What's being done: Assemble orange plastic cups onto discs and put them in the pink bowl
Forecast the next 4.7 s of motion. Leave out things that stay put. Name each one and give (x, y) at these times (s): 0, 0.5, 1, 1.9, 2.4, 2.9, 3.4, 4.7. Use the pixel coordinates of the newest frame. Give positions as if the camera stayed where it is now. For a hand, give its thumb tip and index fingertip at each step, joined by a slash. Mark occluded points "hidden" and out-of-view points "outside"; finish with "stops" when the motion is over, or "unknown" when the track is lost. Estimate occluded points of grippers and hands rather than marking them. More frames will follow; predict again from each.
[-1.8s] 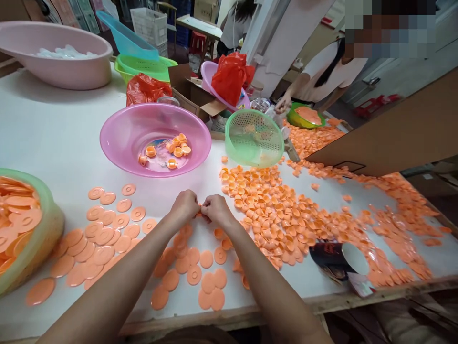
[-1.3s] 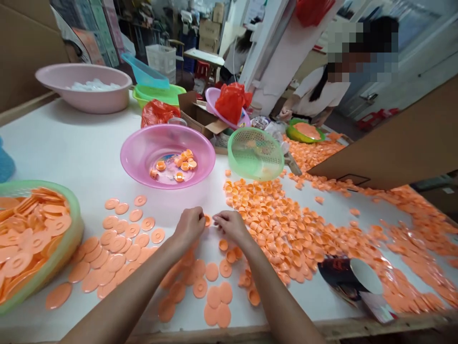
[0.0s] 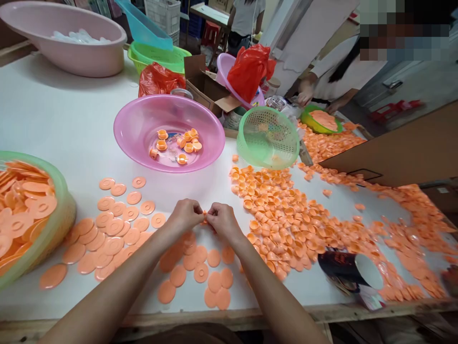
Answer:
orange plastic cup: hidden hidden (225, 235) (201, 214) (200, 215) hidden hidden hidden
orange plastic cup: hidden hidden hidden hidden hidden (238, 247) (202, 222) (206, 153)
left hand: (201, 216)/(202, 216) (196, 204)/(199, 209) (155, 222)/(161, 219) (199, 213)/(201, 213) (194, 219)/(194, 219) (197, 218)/(201, 216) (199, 224)/(200, 217) (145, 187)/(139, 174)
right hand: (209, 217)/(209, 219) (215, 213)/(214, 217) (231, 231)/(225, 229) (207, 211)/(204, 215) (207, 212)/(207, 216) (239, 229)/(233, 224) (207, 220)/(206, 222) (216, 160)/(213, 158)

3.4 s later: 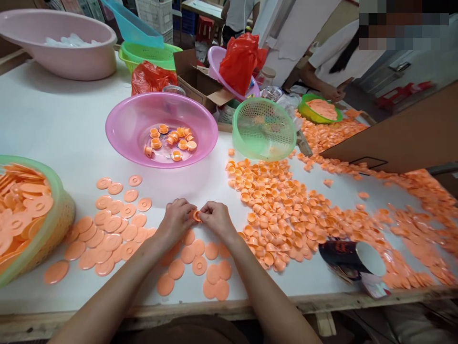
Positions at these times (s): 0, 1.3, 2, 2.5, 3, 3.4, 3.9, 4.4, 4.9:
orange plastic cup: (197, 216) (191, 145) hidden hidden hidden hidden hidden hidden hidden
orange plastic cup: hidden hidden (234, 228) (195, 195) (194, 193) (176, 148) hidden hidden hidden
orange plastic cup: hidden hidden hidden hidden hidden (238, 185) (213, 223) (239, 217) (221, 219)
flat orange disc: hidden hidden hidden hidden hidden hidden (190, 214) (190, 214) (213, 219)
left hand: (195, 219)/(196, 212) (140, 184)/(134, 172) (176, 191)/(180, 188) (191, 196)/(191, 199) (192, 192)/(193, 195) (171, 153)/(172, 154) (182, 204)/(186, 202) (187, 210)/(193, 207) (211, 220)/(213, 220)
right hand: (203, 214)/(202, 216) (204, 152)/(202, 151) (233, 223)/(228, 225) (200, 194)/(198, 196) (197, 192)/(195, 195) (236, 184)/(233, 186) (214, 219)/(211, 221) (238, 215)/(236, 213) (225, 215)/(224, 219)

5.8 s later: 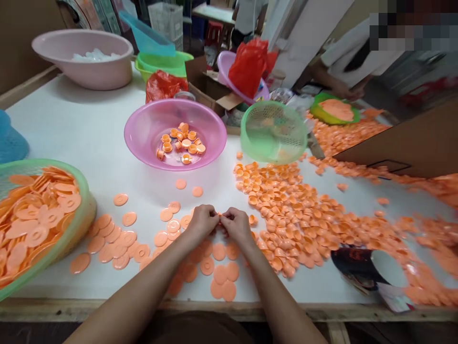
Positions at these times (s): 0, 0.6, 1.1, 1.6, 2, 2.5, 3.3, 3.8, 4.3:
orange plastic cup: (219, 217) (182, 152) hidden hidden hidden hidden hidden hidden hidden
orange plastic cup: hidden hidden (221, 220) (209, 213) (210, 212) (124, 114) hidden hidden hidden
orange plastic cup: hidden hidden hidden hidden hidden hidden (238, 250) (232, 245) (231, 243)
flat orange disc: (218, 219) (182, 154) hidden hidden hidden hidden hidden hidden hidden
left hand: (217, 217)/(217, 220) (186, 170)/(185, 167) (203, 216)/(204, 218) (206, 216)/(208, 217) (206, 215)/(206, 219) (155, 173)/(154, 170) (223, 250)/(223, 251) (228, 246)/(230, 251) (229, 248)/(228, 253)
right hand: (220, 216)/(222, 219) (255, 216)/(253, 217) (224, 216)/(224, 217) (216, 213)/(214, 216) (213, 212)/(211, 215) (254, 193)/(252, 194) (241, 249)/(239, 255) (238, 246)/(237, 252) (235, 246)/(235, 255)

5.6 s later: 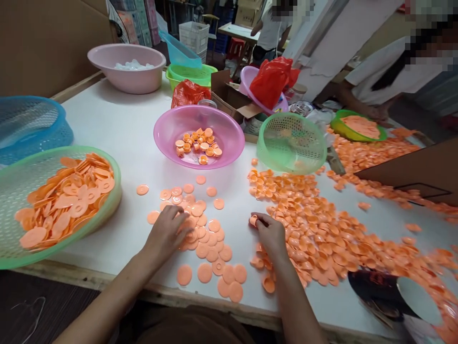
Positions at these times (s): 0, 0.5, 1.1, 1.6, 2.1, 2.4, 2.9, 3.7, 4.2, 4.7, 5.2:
orange plastic cup: (253, 221) (250, 221) (235, 223) (235, 221) (235, 204) (195, 132) hidden hidden hidden hidden hidden
orange plastic cup: hidden hidden hidden hidden hidden (258, 260) (227, 262) (220, 262) (187, 170) hidden hidden
left hand: (189, 224)/(191, 213) (228, 228)/(230, 227) (229, 221)/(234, 225) (231, 219)/(233, 220) (230, 196)/(231, 194) (223, 200)/(224, 201) (216, 263)/(214, 263) (216, 259)/(219, 265) (184, 175)/(187, 174) (178, 225)/(185, 210) (191, 200)/(189, 198)
right hand: (253, 217)/(250, 213) (252, 220)/(251, 219) (241, 222)/(240, 225) (239, 221)/(238, 226) (256, 235)/(250, 231) (262, 263)/(256, 263) (233, 264)/(230, 266) (222, 272)/(214, 275) (244, 259)/(237, 251) (218, 205)/(214, 205) (221, 192)/(218, 189)

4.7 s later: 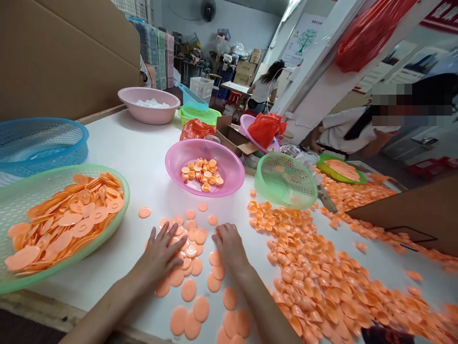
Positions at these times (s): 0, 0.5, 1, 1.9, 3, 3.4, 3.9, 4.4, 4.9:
left hand: (175, 254)/(184, 238) (191, 226)/(189, 224) (181, 223)/(187, 227) (192, 237)/(193, 239) (202, 234)/(203, 241) (193, 252)/(194, 253) (193, 250)/(195, 258) (199, 270)/(196, 276) (195, 262)/(194, 269)
right hand: (219, 234)/(214, 234) (222, 220)/(219, 217) (215, 212)/(212, 212) (214, 233)/(216, 236) (222, 257)/(221, 256) (225, 255)/(224, 255) (220, 274)/(217, 270) (224, 284)/(222, 283) (233, 290)/(226, 288)

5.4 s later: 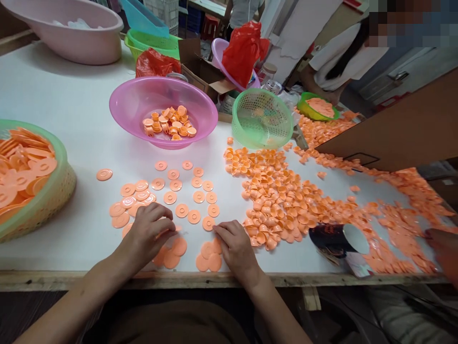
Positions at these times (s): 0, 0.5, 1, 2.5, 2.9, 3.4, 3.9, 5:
flat orange disc: hidden (204, 264) (204, 264) (165, 262) (166, 250) stops
flat orange disc: hidden hidden hidden (134, 248) (116, 248) (114, 248) stops
left hand: (171, 225)/(171, 233) (181, 244)/(183, 245) (182, 239)/(182, 246) (130, 248)/(134, 241) (110, 253)/(111, 258) (121, 235)/(125, 233) (105, 212)/(108, 206) unknown
right hand: (221, 233)/(211, 231) (226, 240)/(219, 240) (213, 243)/(212, 248) (170, 260)/(166, 263) (167, 240)/(163, 245) (166, 222)/(162, 228) (151, 199)/(153, 200) (146, 180)/(143, 182)

